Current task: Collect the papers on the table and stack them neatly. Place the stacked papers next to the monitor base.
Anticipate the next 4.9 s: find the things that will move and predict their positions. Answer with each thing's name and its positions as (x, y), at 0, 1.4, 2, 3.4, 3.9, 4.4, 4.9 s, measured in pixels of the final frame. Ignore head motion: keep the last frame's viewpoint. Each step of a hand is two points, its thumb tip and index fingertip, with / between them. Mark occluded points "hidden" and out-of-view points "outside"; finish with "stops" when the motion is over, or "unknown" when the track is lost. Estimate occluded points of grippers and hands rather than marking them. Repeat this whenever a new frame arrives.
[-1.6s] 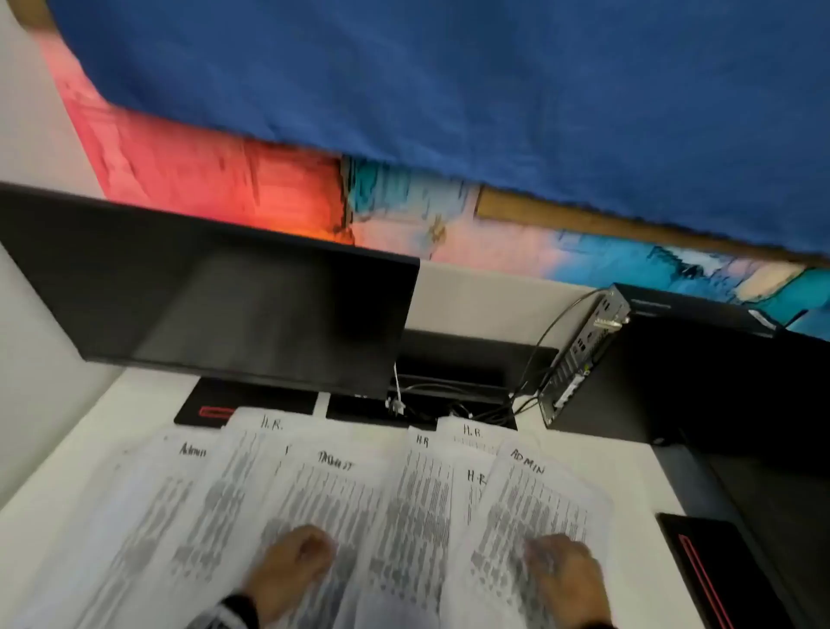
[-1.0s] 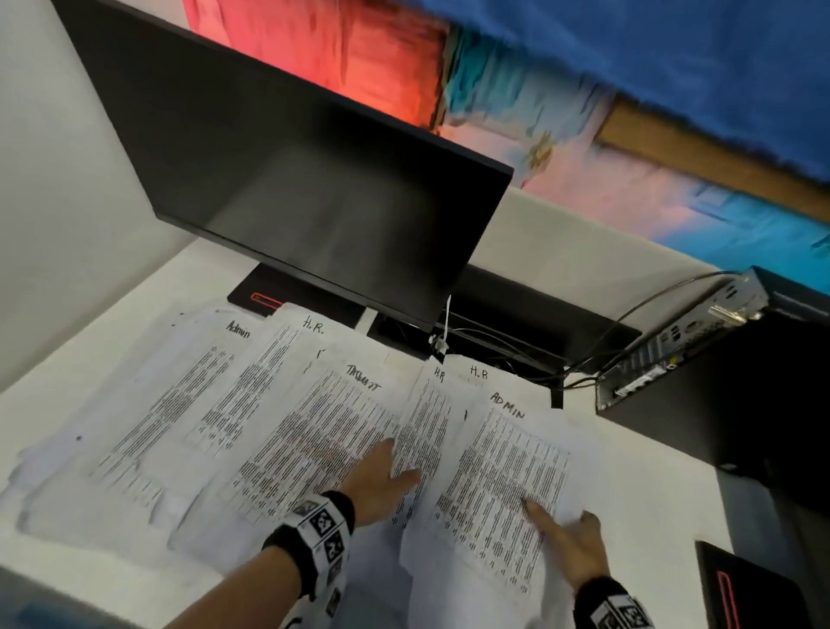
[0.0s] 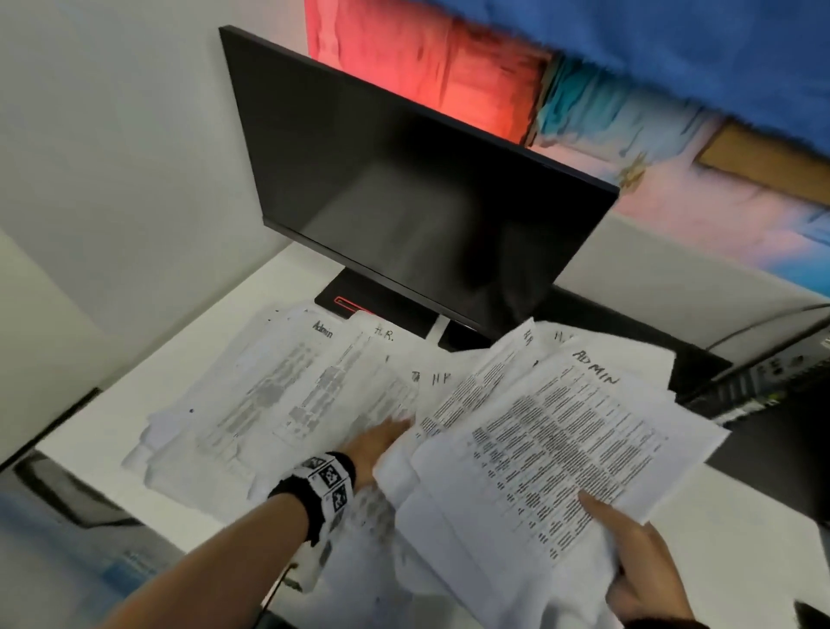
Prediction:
stack of printed white papers: (447, 447) (362, 404) (425, 265) (397, 335) (376, 354) (374, 362) (390, 385)
left hand: (422, 460)/(408, 428) (278, 404)/(298, 375) (329, 260)/(292, 203) (280, 278)/(296, 263) (303, 293)/(297, 284) (302, 272)/(293, 269) (314, 345)/(304, 318)
right hand: (573, 500)/(573, 487) (389, 477)/(400, 435) (424, 337)/(451, 300) (486, 366)/(515, 352) (441, 383)/(471, 357) (463, 376)/(475, 353) (489, 372)/(490, 363)

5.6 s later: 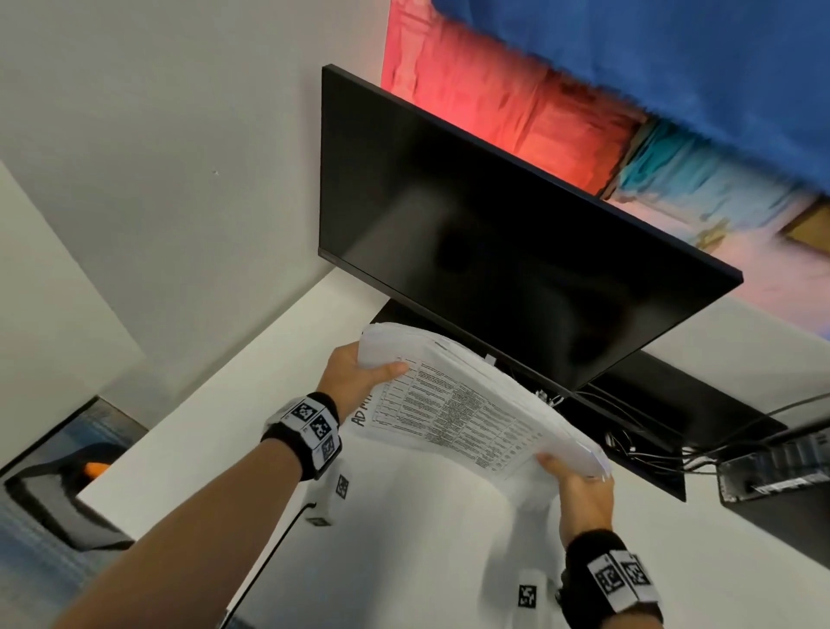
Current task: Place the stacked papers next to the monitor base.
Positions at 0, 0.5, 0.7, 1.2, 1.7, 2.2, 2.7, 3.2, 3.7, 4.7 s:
stack of printed white papers: (469, 409) (457, 386) (458, 389) (459, 386) (465, 404) (478, 393) (479, 394) (472, 391) (477, 393) (483, 392)
left hand: (405, 368)/(398, 356) (395, 346)/(380, 320) (382, 296)/(372, 325) (396, 343)/(371, 320) (387, 374)/(375, 334) (399, 353)/(387, 331) (403, 319)/(391, 329) (394, 292)/(386, 319) (413, 324)/(395, 318) (416, 351)/(411, 343)
right hand: (538, 458)/(555, 433) (523, 429)/(542, 405) (538, 408)/(571, 388) (533, 420)/(572, 383) (550, 444)/(564, 421) (545, 437)/(571, 422) (559, 422)/(583, 409) (600, 401)/(581, 403) (531, 438)/(549, 418) (539, 445)/(561, 420)

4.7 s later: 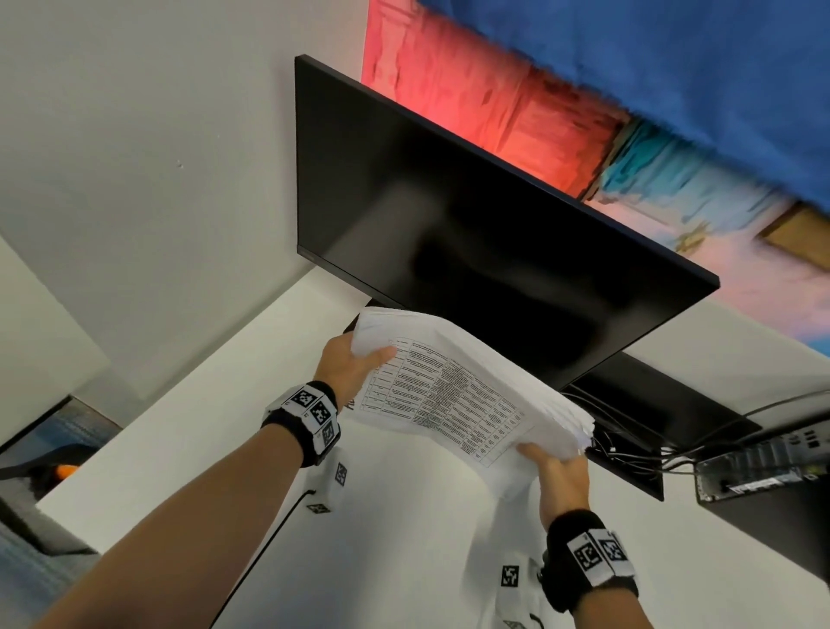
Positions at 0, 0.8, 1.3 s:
stack of printed white papers: (463, 394) (404, 348) (345, 397)
left hand: (394, 353)/(390, 344) (432, 256)/(410, 227) (281, 385)/(280, 382)
right hand: (518, 448)/(541, 422) (454, 356)/(448, 337) (388, 413)/(395, 394)

